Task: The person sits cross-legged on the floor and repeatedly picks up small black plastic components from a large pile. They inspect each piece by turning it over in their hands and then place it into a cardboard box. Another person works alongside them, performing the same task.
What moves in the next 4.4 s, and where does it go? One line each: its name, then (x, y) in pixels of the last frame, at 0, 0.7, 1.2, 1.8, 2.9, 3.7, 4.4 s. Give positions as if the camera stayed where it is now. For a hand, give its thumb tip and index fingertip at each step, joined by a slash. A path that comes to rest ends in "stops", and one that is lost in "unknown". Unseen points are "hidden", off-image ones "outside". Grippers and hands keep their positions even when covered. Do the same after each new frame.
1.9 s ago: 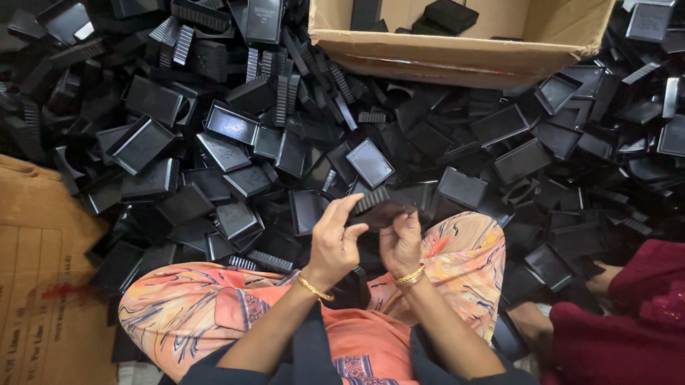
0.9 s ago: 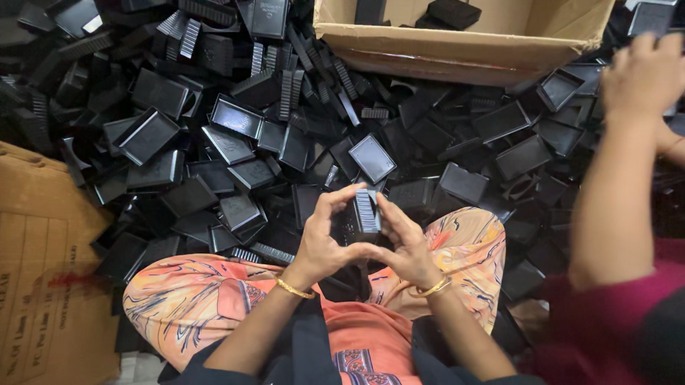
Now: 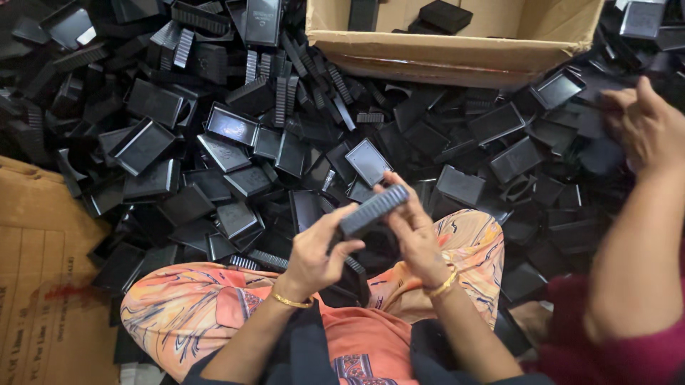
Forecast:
black ribbed plastic case half: (374, 210) (489, 95) hidden hidden hidden hidden hidden
black plastic case half: (376, 215) (492, 97) hidden hidden hidden hidden hidden
black plastic case half: (369, 161) (369, 161) (373, 172) (384, 214) (383, 199) hidden hidden
left hand: (365, 241)/(353, 206) (335, 197)/(315, 163) (373, 159)/(378, 149) (382, 249)/(387, 207) (371, 210)/(365, 185) (339, 187)/(337, 172) (365, 168)/(361, 156)
right hand: (390, 217)/(392, 182) (475, 87)/(510, 73) (395, 229)/(404, 199) (400, 200)/(407, 174) (398, 199)/(400, 174) (440, 175)/(446, 149) (439, 211)/(447, 182)

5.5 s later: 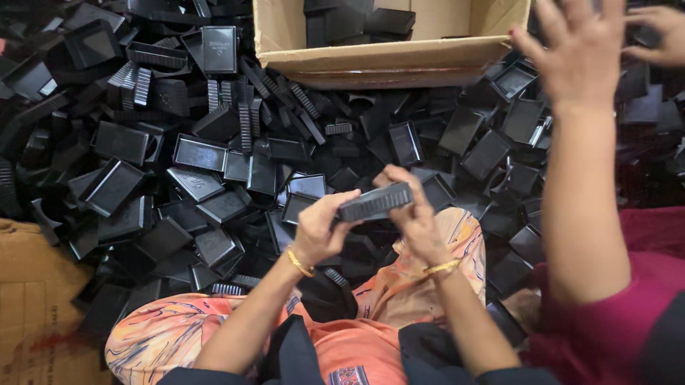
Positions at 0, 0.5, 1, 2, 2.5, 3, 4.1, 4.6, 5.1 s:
black plastic case half: hidden hidden (385, 147) (378, 206) (367, 215) (369, 220) hidden hidden hidden
black plastic case half: hidden hidden (441, 150) (412, 204) (388, 217) (383, 218) hidden hidden hidden
black plastic case half: hidden hidden hidden hidden hidden hidden (443, 191) (455, 210) (429, 209)
left hand: (358, 220)/(358, 191) (373, 199)/(373, 177) (381, 178)/(379, 166) (356, 225)/(374, 210) (384, 252)/(367, 209) (385, 250)/(380, 212) (408, 188)/(406, 172) (404, 191)/(410, 167) (395, 233)/(405, 192)
right hand: (390, 213)/(396, 177) (389, 130)/(412, 120) (434, 170)/(459, 150) (410, 232)/(412, 187) (379, 241)/(390, 187) (372, 245)/(386, 191) (445, 205)/(464, 183) (458, 221)/(478, 197) (434, 218)/(443, 186)

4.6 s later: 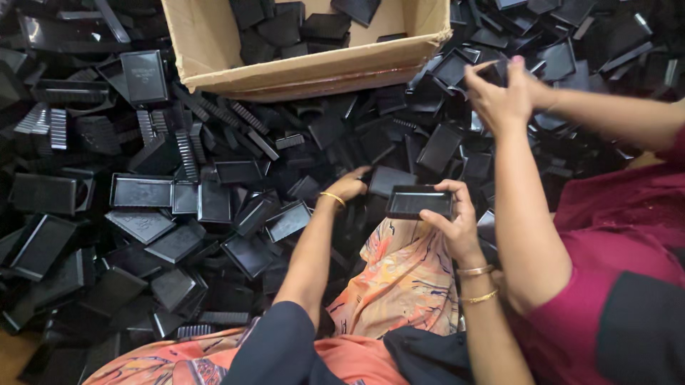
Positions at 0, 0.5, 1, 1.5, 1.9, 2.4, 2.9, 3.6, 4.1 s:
black plastic case half: (420, 203) (395, 206) (380, 208) (361, 217) (331, 74) hidden hidden hidden hidden
black plastic case half: hidden (369, 205) (358, 215) (357, 213) (327, 74) hidden hidden hidden hidden
black plastic case half: hidden hidden hidden hidden hidden (425, 193) (381, 201) (354, 112) hidden
black plastic case half: hidden hidden hidden hidden hidden hidden (362, 207) (350, 110) hidden
left hand: (370, 189)/(373, 165) (365, 235)/(369, 193) (364, 256)/(363, 216) (339, 231)/(336, 207) (298, 103)/(299, 70) (390, 160)/(371, 133) (349, 241)/(359, 205) (307, 130)/(326, 111) (397, 165)/(392, 149)
right hand: (423, 214)/(439, 188) (400, 214)/(405, 181) (369, 249)/(386, 181) (374, 225)/(375, 184) (373, 183)/(388, 147) (423, 194)/(441, 175) (386, 228)/(397, 182) (383, 184)/(409, 146) (418, 169)/(467, 156)

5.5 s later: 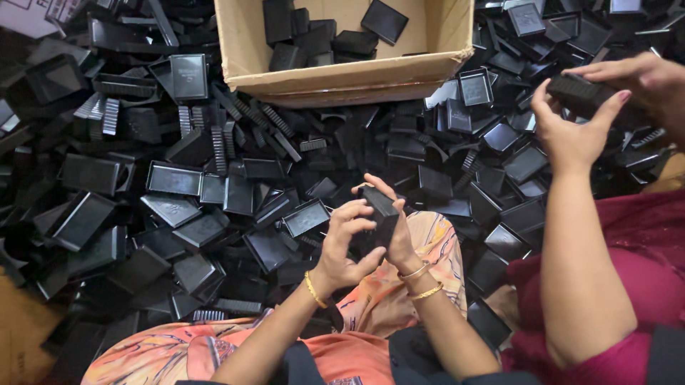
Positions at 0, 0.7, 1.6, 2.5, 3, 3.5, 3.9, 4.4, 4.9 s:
black plastic case half: hidden hidden hidden (352, 155) (359, 204) (357, 212) (319, 133) (270, 32) (270, 32)
black plastic case half: hidden hidden hidden (434, 195) (377, 203) (359, 216) hidden hidden hidden
left hand: (383, 251)/(372, 223) (376, 252)/(373, 213) (357, 151)/(362, 146) (345, 169)/(355, 149) (365, 236)/(361, 200) (345, 228)/(348, 201) (312, 60)/(288, 24) (343, 184)/(359, 168) (354, 204)/(364, 183)
right hand: (405, 203)/(369, 179) (405, 202)/(372, 180) (394, 165)/(397, 146) (425, 200)/(436, 179) (379, 228)/(384, 189) (367, 219)/(366, 195) (364, 186)/(380, 161) (406, 196)/(400, 185) (418, 227)/(433, 209)

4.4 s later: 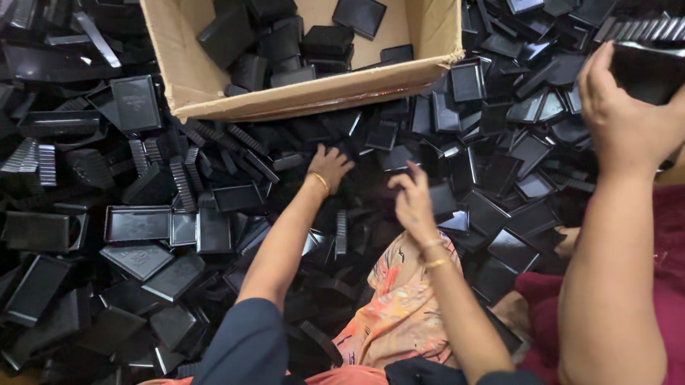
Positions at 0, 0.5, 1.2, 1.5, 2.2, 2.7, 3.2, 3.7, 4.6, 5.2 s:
black plastic case half: hidden (417, 209) (376, 217) (367, 222) (256, 44) hidden hidden hidden hidden hidden
black plastic case half: hidden hidden (357, 223) (355, 224) (251, 42) hidden hidden hidden hidden hidden
black plastic case half: hidden hidden hidden hidden hidden (354, 186) (284, 192) (335, 219) (333, 222) hidden
black plastic case half: hidden hidden hidden hidden hidden hidden (357, 198) (349, 218) (338, 227) hidden
left hand: (334, 184)/(349, 166) (347, 205)/(356, 180) (364, 254)/(361, 206) (364, 263)/(360, 209) (296, 72)/(285, 46) (353, 202)/(356, 198) (294, 216)/(278, 182) (344, 250)/(328, 220) (318, 247)/(313, 224) (335, 168)/(343, 155)
right hand: (401, 194)/(394, 184) (417, 228)/(431, 209) (375, 248)/(381, 183) (368, 241)/(377, 185) (358, 212)/(357, 188) (366, 254)/(367, 234) (349, 220)/(348, 200) (359, 228)/(355, 187) (356, 221)/(351, 197) (384, 236)/(370, 208)

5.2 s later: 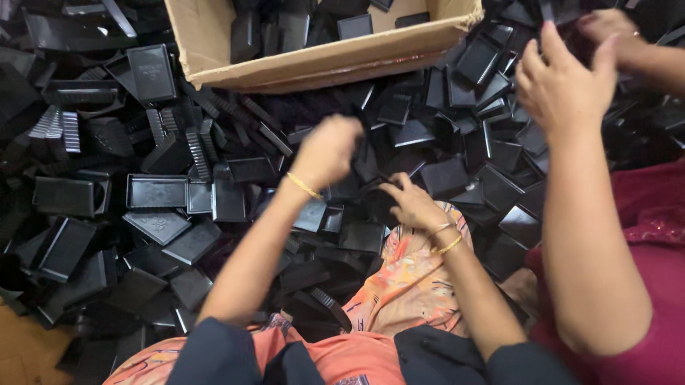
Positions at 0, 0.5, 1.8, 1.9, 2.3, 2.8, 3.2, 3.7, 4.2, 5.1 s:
black plastic case half: hidden (304, 178) (297, 55) hidden hidden hidden hidden hidden hidden hidden
black plastic case half: hidden (367, 196) (302, 56) hidden hidden hidden hidden hidden hidden hidden
left hand: (346, 144)/(355, 132) (313, 202)/(297, 171) (269, 95)/(266, 59) (277, 55)/(256, 26) (360, 195)/(368, 183) (365, 227)/(350, 210) (356, 251)/(352, 221) (338, 237)/(323, 210) (284, 62)/(275, 39) (345, 241)/(350, 200)
right hand: (394, 215)/(380, 187) (376, 212)/(370, 172) (355, 214)/(340, 185) (364, 233)/(325, 215) (360, 230)/(355, 204) (372, 217)/(368, 179) (374, 242)/(375, 175) (370, 225)/(376, 177) (343, 228)/(344, 212) (376, 224)/(405, 155)

